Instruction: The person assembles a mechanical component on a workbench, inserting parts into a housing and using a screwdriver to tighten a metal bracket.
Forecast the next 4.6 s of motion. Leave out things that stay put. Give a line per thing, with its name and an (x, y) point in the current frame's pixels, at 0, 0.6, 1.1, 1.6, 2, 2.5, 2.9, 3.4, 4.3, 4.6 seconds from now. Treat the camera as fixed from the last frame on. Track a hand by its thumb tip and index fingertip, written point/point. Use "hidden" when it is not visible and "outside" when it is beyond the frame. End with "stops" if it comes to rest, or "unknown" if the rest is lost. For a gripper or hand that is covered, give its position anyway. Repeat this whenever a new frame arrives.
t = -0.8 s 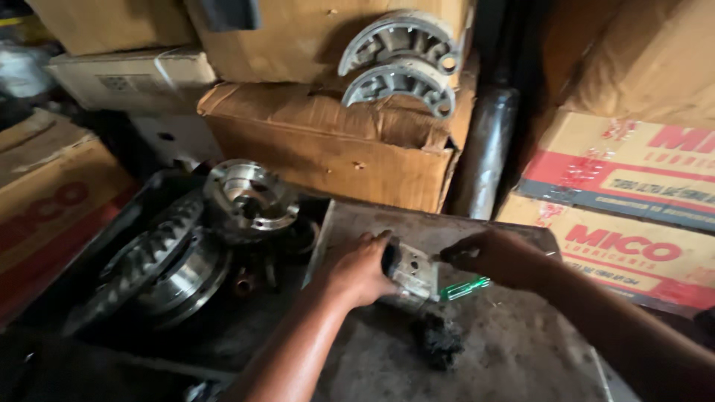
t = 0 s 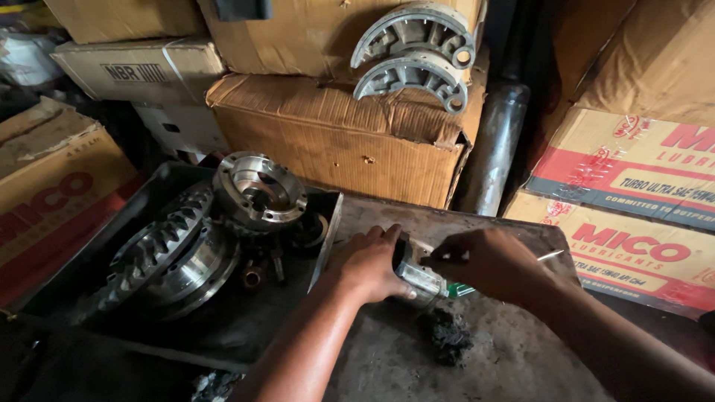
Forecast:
thin dark scraper blade: (442, 259) (436, 257) (442, 248) (432, 247) (430, 248) (437, 245) (442, 255) (444, 251) (435, 250) (437, 248)
right hand: (435, 267)/(437, 256) (421, 265)/(428, 258) (433, 258)/(432, 250) (433, 256)/(430, 250) (424, 260)/(424, 252) (431, 251)/(421, 243) (445, 261)/(435, 256) (439, 261)/(438, 253) (428, 257)/(426, 249) (428, 255)/(427, 247)

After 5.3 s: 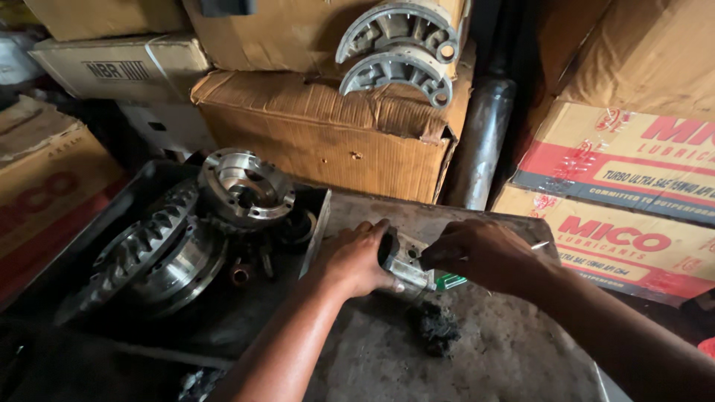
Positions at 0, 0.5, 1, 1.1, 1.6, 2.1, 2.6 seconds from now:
thin dark scraper blade: (440, 259) (446, 259) (432, 254) (423, 249) (418, 254) (413, 263) (414, 257)
right hand: (438, 266)/(427, 256) (439, 268)/(428, 261) (429, 266)/(421, 256) (425, 264)/(422, 256) (415, 263)/(414, 255) (414, 272)/(405, 263) (416, 270)/(408, 260)

